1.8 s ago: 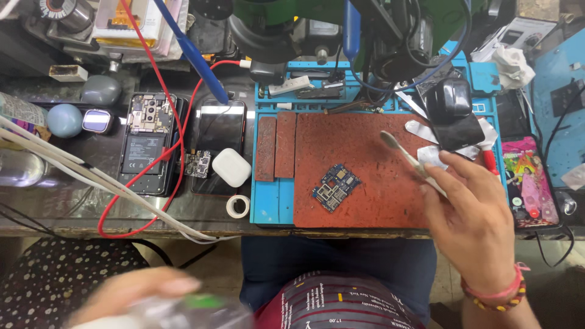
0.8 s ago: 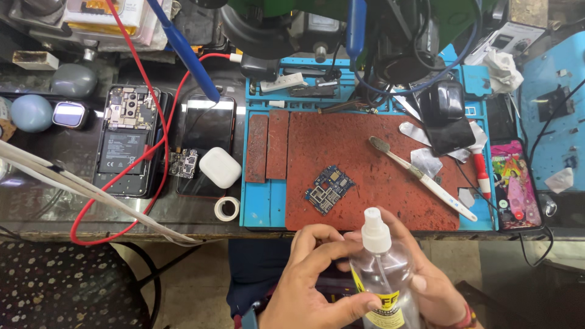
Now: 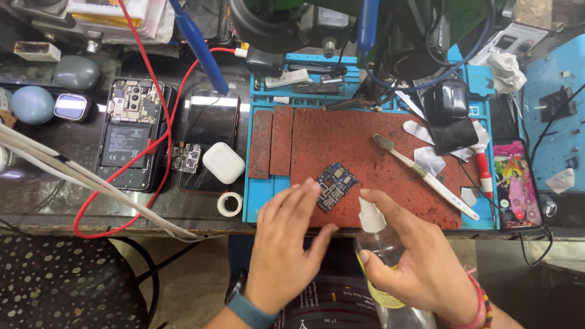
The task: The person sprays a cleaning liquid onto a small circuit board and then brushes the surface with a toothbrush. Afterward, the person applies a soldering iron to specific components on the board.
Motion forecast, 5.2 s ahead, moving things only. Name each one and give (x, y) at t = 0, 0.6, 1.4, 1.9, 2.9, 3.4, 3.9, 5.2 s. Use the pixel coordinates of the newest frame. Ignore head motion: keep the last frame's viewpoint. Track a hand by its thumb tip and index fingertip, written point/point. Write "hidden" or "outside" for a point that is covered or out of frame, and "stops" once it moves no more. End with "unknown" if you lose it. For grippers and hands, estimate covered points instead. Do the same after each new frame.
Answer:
clear spray bottle with yellow label: (391, 279) (382, 269) (391, 266) (389, 261) (409, 283) (394, 285) (390, 289) (374, 278)
small blue circuit board: (334, 186) (334, 186) (334, 186) (334, 186) (337, 186) (340, 198) stops
left hand: (330, 228)/(315, 188) (329, 227)/(303, 176) (328, 227)/(305, 177) (327, 225)/(304, 177) (331, 209)/(321, 178) (314, 205)/(313, 182) (311, 212)/(309, 183) outside/(348, 226)
right hand: (367, 259)/(370, 193) (357, 242)/(358, 186) (375, 215)/(369, 181) (373, 206)/(364, 176) (411, 239)/(410, 197) (381, 237)/(379, 204) (377, 238)/(370, 208) (416, 245)/(433, 189)

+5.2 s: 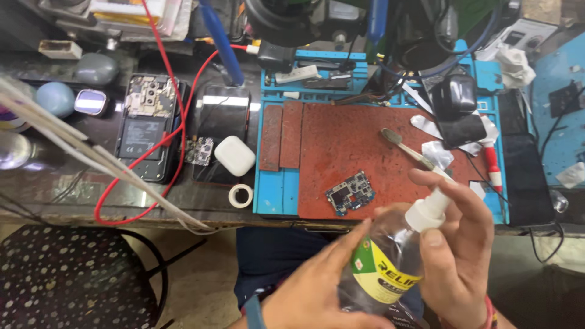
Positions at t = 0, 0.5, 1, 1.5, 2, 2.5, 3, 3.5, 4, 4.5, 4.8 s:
white toothbrush: (434, 169) (434, 169) (432, 168) (452, 185) (387, 233) (374, 228) (371, 236) (384, 250) (385, 244) (381, 235) (378, 228)
clear spray bottle with yellow label: (386, 265) (70, 270) (53, 171) (122, 150) stops
left hand: (377, 322)/(360, 220) (157, 261)/(155, 214) (75, 159)/(49, 164) (190, 257)/(175, 245) (351, 220)/(346, 206) (348, 219)/(330, 187) (347, 219)/(309, 171) (349, 222)/(309, 169) (349, 226)/(315, 168) (348, 219)/(312, 164) (348, 219)/(316, 166)
right hand: (427, 235)/(444, 181) (470, 190)/(473, 179) (434, 185)/(440, 173) (464, 211)/(463, 189) (388, 265)/(382, 229) (381, 267)/(374, 232) (383, 277)/(371, 239) (395, 285)/(374, 247) (397, 279)/(379, 242) (392, 272)/(380, 237) (391, 268)/(380, 234)

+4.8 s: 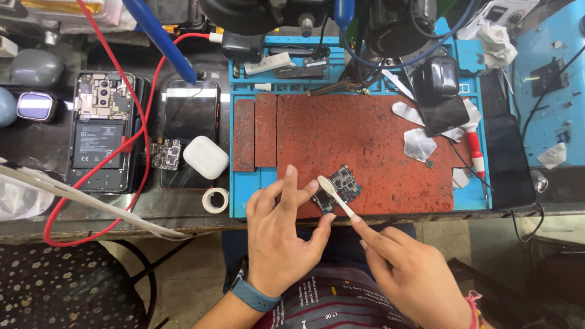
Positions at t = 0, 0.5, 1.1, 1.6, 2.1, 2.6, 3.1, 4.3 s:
white toothbrush: (360, 223) (381, 236) (373, 215) (394, 223) (383, 209) (400, 232) (386, 223) (371, 243)
left hand: (328, 217)/(288, 165) (328, 219)/(323, 191) (330, 220)/(324, 199) stops
right hand: (376, 260)/(363, 226) (390, 267)/(375, 228) (389, 250)/(373, 212) (401, 251)/(385, 213) (391, 241)/(383, 205) (405, 259)/(389, 220) (400, 260)/(387, 221) (380, 273)/(366, 235)

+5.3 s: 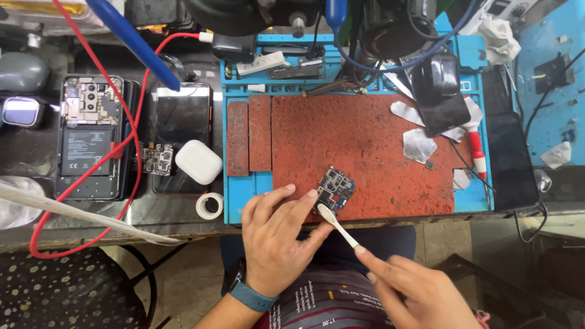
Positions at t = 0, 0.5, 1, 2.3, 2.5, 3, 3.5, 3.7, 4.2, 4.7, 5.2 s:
white toothbrush: (363, 252) (377, 225) (368, 246) (371, 218) (384, 240) (374, 222) (372, 219) (386, 239) (397, 219) (410, 202) (409, 200)
small blue circuit board: (333, 192) (333, 191) (335, 193) (342, 187) (342, 189) (340, 187) (343, 188) stops
left hand: (332, 222)/(314, 192) (333, 224)/(315, 194) (330, 225)/(316, 194) (345, 215)/(327, 168) stops
right hand: (375, 273)/(361, 238) (392, 259)/(375, 223) (385, 269)/(363, 236) (379, 255)/(370, 215) (390, 271)/(377, 231) (384, 260)/(376, 220) (377, 251)/(368, 211) (394, 270)/(378, 228) (405, 249)/(400, 214) (412, 229)/(413, 200) (411, 230)/(412, 199)

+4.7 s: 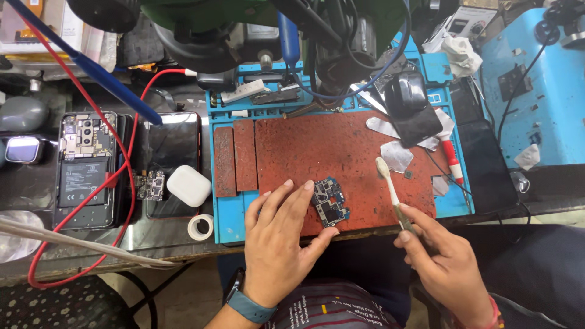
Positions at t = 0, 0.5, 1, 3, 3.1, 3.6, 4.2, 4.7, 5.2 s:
white toothbrush: (399, 210) (397, 208) (396, 212) (396, 213) (396, 213) (395, 213) (373, 248) (357, 245) (346, 232)
right hand: (404, 236)/(402, 207) (402, 237)/(400, 207) (401, 235)/(400, 206) (401, 235)/(398, 207) (401, 234)/(398, 207) (400, 235)/(398, 208) (381, 274)/(368, 239) (364, 273)/(348, 238) (357, 266)/(341, 228)

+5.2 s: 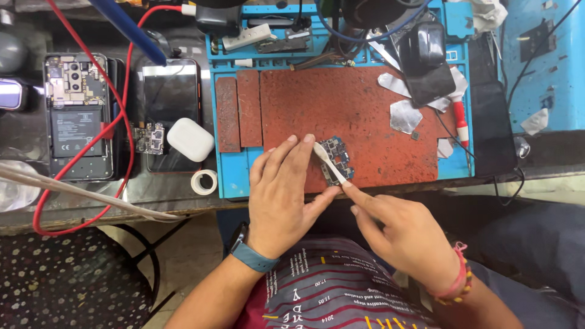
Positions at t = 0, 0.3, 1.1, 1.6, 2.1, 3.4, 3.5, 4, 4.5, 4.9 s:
white toothbrush: (351, 189) (352, 184) (382, 205) (370, 209) (371, 217) (374, 204) (379, 209) (378, 202) (404, 222) (375, 196)
left hand: (336, 189)/(308, 139) (334, 188)/(308, 139) (337, 190)/(328, 160) (336, 190)/(326, 156) (339, 193)/(313, 141) stops
right hand: (359, 222)/(346, 186) (360, 215)/(350, 181) (387, 231)/(376, 197) (377, 239)/(366, 204) (382, 244)/(363, 209) (384, 234)/(371, 199) (391, 238)/(377, 203) (385, 230)/(378, 197) (418, 250)/(406, 218) (384, 226)/(374, 191)

